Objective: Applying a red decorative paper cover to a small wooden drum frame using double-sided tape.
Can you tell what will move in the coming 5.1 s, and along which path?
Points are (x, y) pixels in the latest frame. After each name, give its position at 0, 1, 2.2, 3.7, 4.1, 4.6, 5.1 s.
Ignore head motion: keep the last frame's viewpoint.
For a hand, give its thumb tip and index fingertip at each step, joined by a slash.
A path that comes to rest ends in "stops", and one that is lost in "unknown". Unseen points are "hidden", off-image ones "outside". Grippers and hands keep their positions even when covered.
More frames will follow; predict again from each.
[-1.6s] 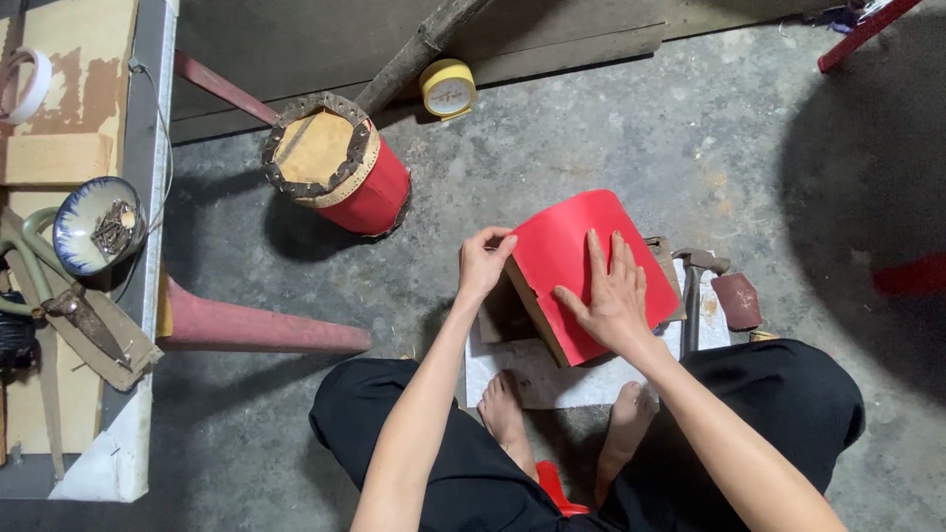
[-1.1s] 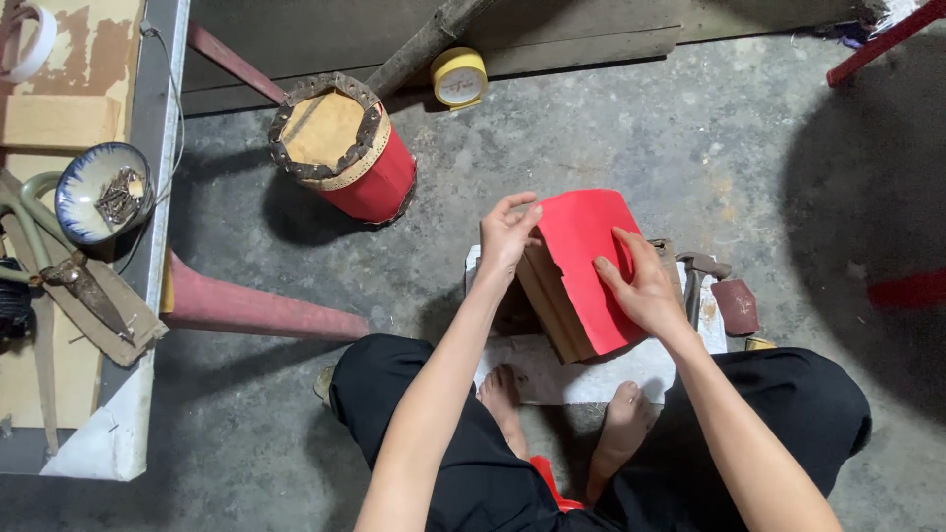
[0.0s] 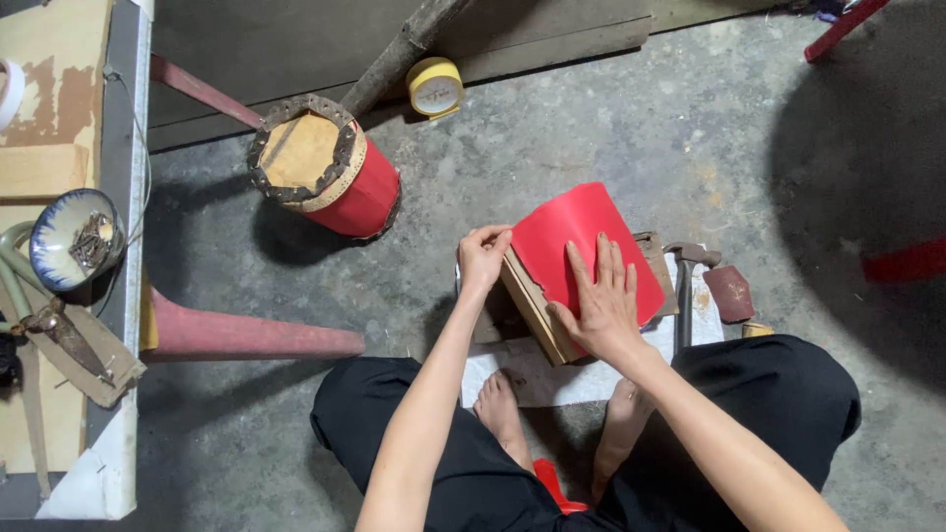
left hand: (509, 237)/(509, 228) (527, 239)/(519, 221) (540, 250)/(520, 214) (526, 244)/(519, 214) (523, 243)/(517, 215) (527, 240)/(519, 216) (532, 243)/(534, 215)
right hand: (551, 306)/(569, 244) (549, 308)/(570, 243) (566, 315)/(612, 259) (536, 316)/(555, 260) (613, 285)/(648, 249) (606, 309)/(634, 312) (600, 295)/(636, 318)

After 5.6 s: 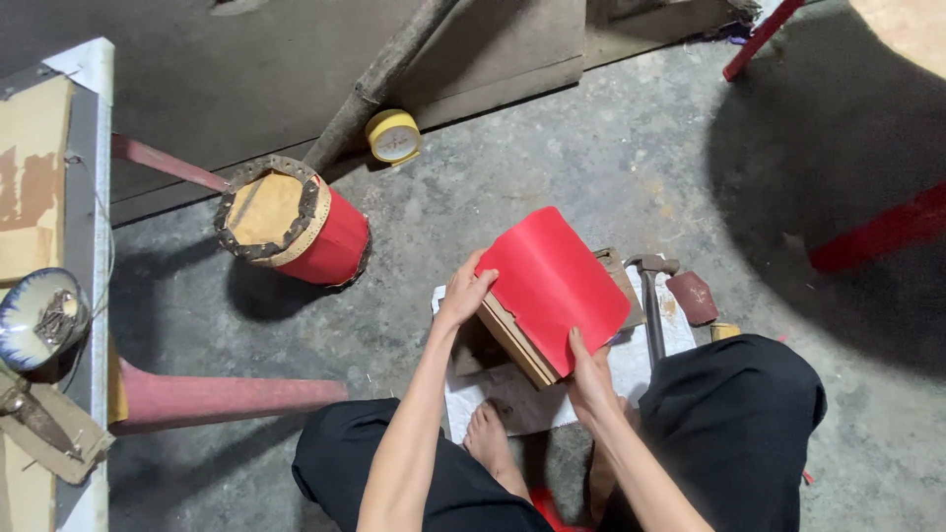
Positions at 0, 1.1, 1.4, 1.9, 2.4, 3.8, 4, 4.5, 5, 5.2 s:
red paper sheet: (553, 288) (636, 245) (653, 241) (526, 239) (514, 271) stops
bare wooden drum frame: (541, 307) (551, 302) (558, 301) (527, 283) (515, 296) stops
left hand: (497, 275)/(497, 251) (596, 383)/(587, 339) (595, 380)/(593, 340) (477, 304)/(450, 282) (467, 309)/(447, 290) (452, 286)/(437, 266) (453, 289)/(438, 267) (453, 293)/(434, 270) (517, 309)/(448, 264) (517, 308)/(447, 265)
right hand: (573, 325)/(600, 331) (649, 324)/(610, 310) (644, 326)/(617, 310) (588, 251)/(588, 252) (554, 268)/(572, 261) (572, 282)/(576, 261) (573, 281)/(577, 260) (555, 277)/(578, 252) (559, 286)/(583, 257) (559, 285)/(584, 255)

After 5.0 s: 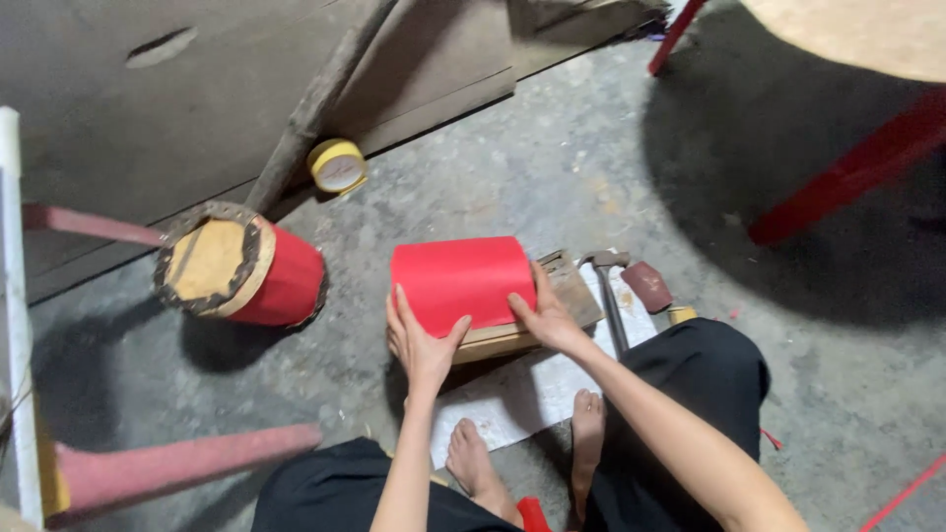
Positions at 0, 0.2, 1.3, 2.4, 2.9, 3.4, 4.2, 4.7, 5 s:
left hand: (472, 321)/(397, 285) (471, 319)/(396, 286) (454, 325)/(405, 291) (443, 318)/(391, 284) (440, 319)/(391, 284) (442, 318)/(396, 285) (433, 320)/(391, 286) (427, 319)/(383, 292) (411, 310)/(385, 295)
right hand: (508, 293)/(530, 260) (507, 292)/(530, 258) (500, 332)/(492, 273) (510, 436)/(505, 442) unknown

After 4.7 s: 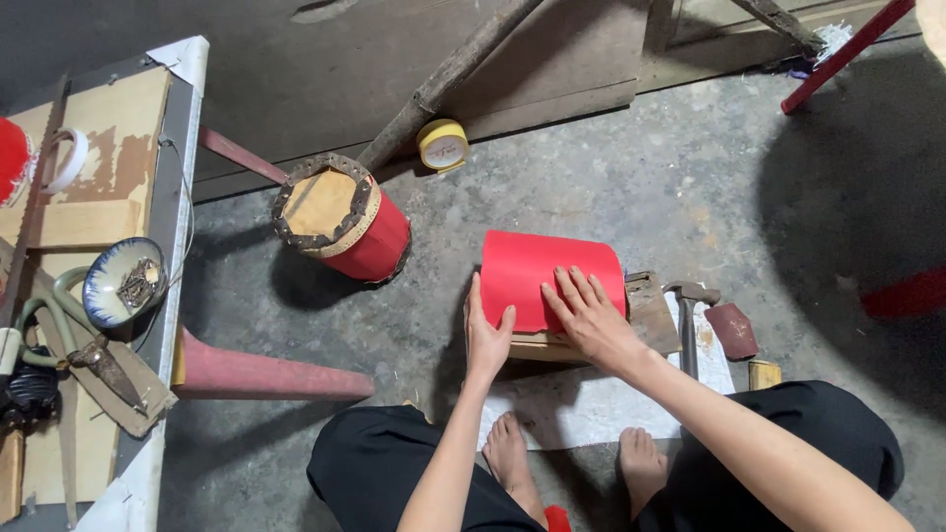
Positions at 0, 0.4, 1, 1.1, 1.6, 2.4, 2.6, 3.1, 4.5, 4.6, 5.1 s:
red paper sheet: (551, 281) (552, 283) (616, 157) (655, 139) (701, 204) (632, 271) (627, 277) (593, 285) (547, 288) (540, 279) (553, 268)
bare wooden drum frame: (548, 304) (549, 306) (557, 305) (558, 306) (558, 313) (562, 334) stops
left hand: (513, 309)/(477, 275) (501, 297)/(477, 278) (481, 292)/(487, 281) (483, 292)/(485, 281) (481, 292)/(481, 284) (444, 290)/(462, 273) (469, 290)/(474, 265) (473, 310)/(477, 308) (464, 317)/(458, 296) (467, 316)/(460, 298) (457, 313)/(418, 292)
right hand: (561, 335)/(546, 287) (564, 333)/(546, 298) (726, 191)/(705, 188) (775, 182)/(746, 178) (789, 191)/(760, 175) (790, 219)/(765, 188) (786, 222)/(761, 191) (742, 227)/(708, 224) (661, 257)/(677, 214) (635, 264)/(650, 218) (544, 352)/(537, 300)

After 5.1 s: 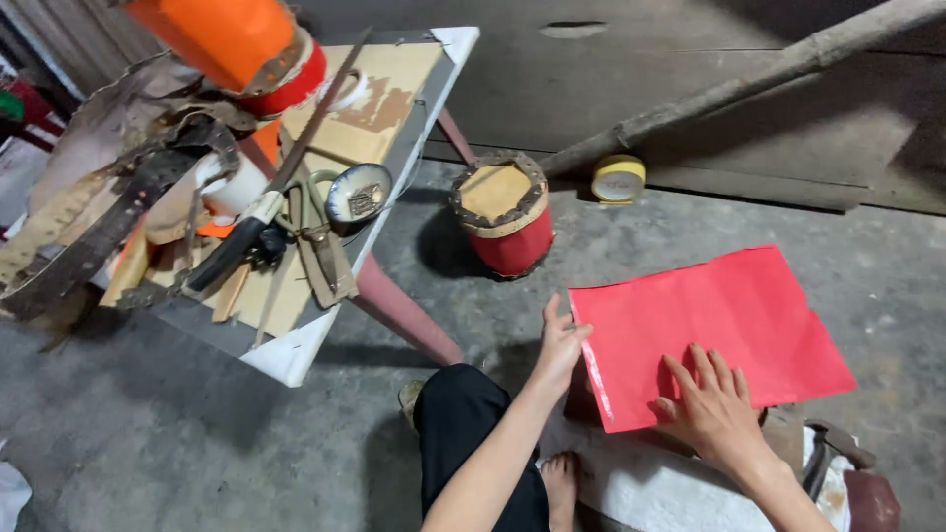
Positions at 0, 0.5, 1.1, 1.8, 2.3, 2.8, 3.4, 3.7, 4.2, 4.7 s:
white double-sided tape roll: (347, 90) (347, 90) (347, 90) (347, 90) (340, 84) (332, 65) (569, 12) (684, 288) (702, 328) (712, 328)
left hand: (588, 332)/(558, 296) (430, 206)/(439, 182) (230, 94)/(234, 74) (359, 89)/(362, 83) (334, 90)/(331, 91) (310, 53)/(317, 54) (524, 18)/(534, 18) (658, 262)/(663, 265) (665, 295)/(687, 299) (700, 364)/(718, 341)
right hand: (655, 411)/(672, 359) (658, 404)/(672, 353) (676, 392)/(681, 355) (677, 400)/(680, 371) (678, 399)/(681, 371) (688, 399)/(688, 368) (712, 370)/(707, 338) (777, 353)/(798, 314) (725, 373)/(723, 366) (747, 328)/(732, 328)

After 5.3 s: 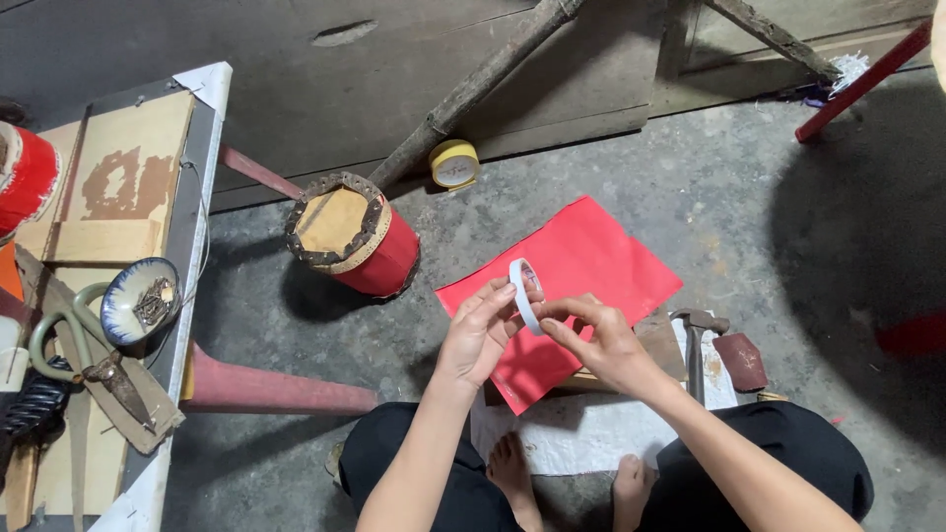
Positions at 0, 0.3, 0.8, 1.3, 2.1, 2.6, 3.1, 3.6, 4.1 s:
white double-sided tape roll: (526, 296) (519, 295) (518, 294) (516, 291) (519, 286) (520, 284) (521, 283) (542, 266) (516, 278)
left hand: (511, 287)/(522, 276) (502, 282)/(513, 272) (499, 282)/(511, 273) (500, 283)/(506, 272) (501, 281)/(506, 270) (499, 279)/(504, 268) (503, 282)/(504, 270) (524, 296)/(535, 273) (539, 312)/(533, 282)
right hand: (545, 324)/(535, 313) (545, 330)/(532, 324) (543, 332)/(536, 327) (543, 323)/(535, 324) (553, 312)/(540, 311) (546, 307)/(538, 322) (549, 314)/(541, 326) (566, 319)/(539, 303) (558, 329)/(548, 276)

